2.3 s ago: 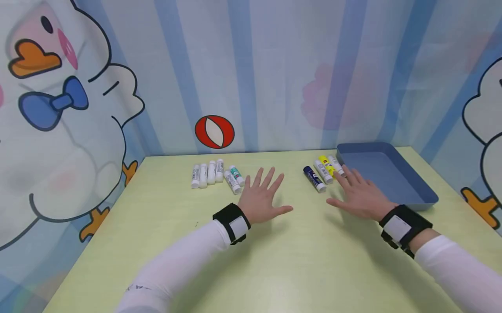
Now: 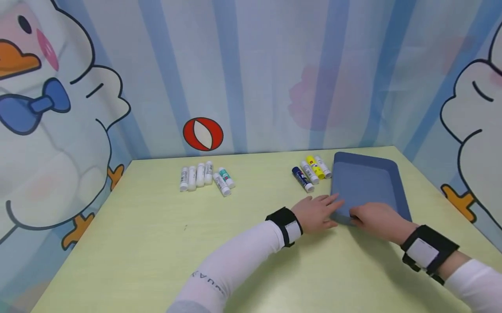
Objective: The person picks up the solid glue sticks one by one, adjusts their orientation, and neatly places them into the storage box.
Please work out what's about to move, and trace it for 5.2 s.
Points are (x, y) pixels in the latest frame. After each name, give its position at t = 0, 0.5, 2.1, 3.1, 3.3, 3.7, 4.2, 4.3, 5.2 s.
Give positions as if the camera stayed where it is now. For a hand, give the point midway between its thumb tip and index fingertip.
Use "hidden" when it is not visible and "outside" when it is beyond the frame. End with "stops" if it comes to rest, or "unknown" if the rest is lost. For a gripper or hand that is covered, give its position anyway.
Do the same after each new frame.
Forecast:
blue-gray plastic tray: (369, 188) (362, 194) (337, 216) (302, 226) (295, 227) (287, 225) stops
left hand: (333, 209) (315, 215) (278, 214) (244, 208) (239, 206) (233, 203) (230, 194) (230, 197) (231, 211)
right hand: (345, 217) (329, 222) (356, 181) (338, 212) (332, 216) (325, 214) (324, 212) stops

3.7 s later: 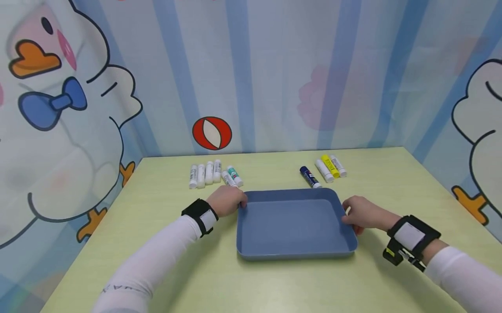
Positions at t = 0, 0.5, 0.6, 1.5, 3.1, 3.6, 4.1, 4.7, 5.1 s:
white glue stick: (338, 165) (338, 165) (338, 165) (338, 165) (339, 164) hidden hidden (333, 155) (307, 164)
right hand: (333, 214) (332, 212) (332, 212) (331, 209) (340, 168) unknown

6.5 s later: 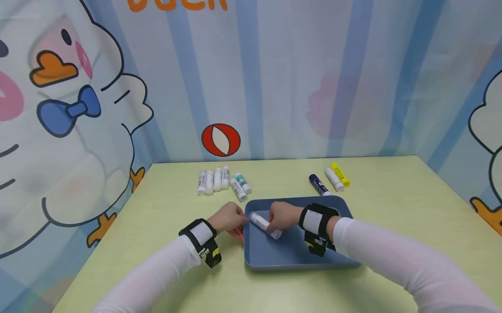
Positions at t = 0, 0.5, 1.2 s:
white glue stick: (265, 225) (261, 230) (253, 233)
right hand: (267, 224) (263, 230) (255, 234)

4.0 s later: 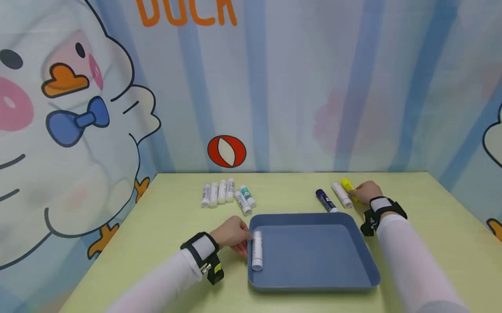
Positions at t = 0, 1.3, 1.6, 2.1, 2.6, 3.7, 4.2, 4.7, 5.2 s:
yellow glue stick: (351, 190) hidden (310, 197) (285, 231) (277, 245) (269, 249) stops

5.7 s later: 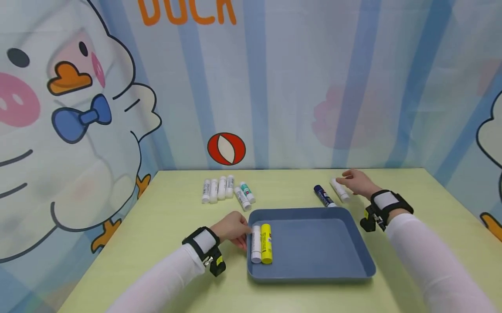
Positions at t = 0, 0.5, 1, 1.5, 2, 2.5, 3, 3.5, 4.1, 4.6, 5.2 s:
white glue stick: (340, 190) (340, 190) (341, 187) (342, 177) (322, 188) (298, 219) (295, 233) (285, 241) (276, 244) stops
right hand: (333, 175) (335, 186) (336, 190) (336, 180) (318, 188) (297, 216) (293, 229) (283, 239) (275, 239) (281, 204) (321, 186)

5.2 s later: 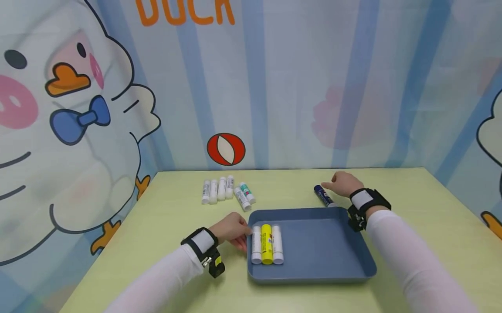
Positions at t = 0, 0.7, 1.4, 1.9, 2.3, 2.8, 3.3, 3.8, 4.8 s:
dark blue glue stick: (325, 197) (323, 196) (327, 191) (323, 180) (307, 205) (301, 235) (295, 243) (289, 244) (289, 245)
right hand: (321, 185) (317, 195) (320, 192) (315, 180) (300, 200) (290, 222) (283, 228) (280, 228) (306, 206)

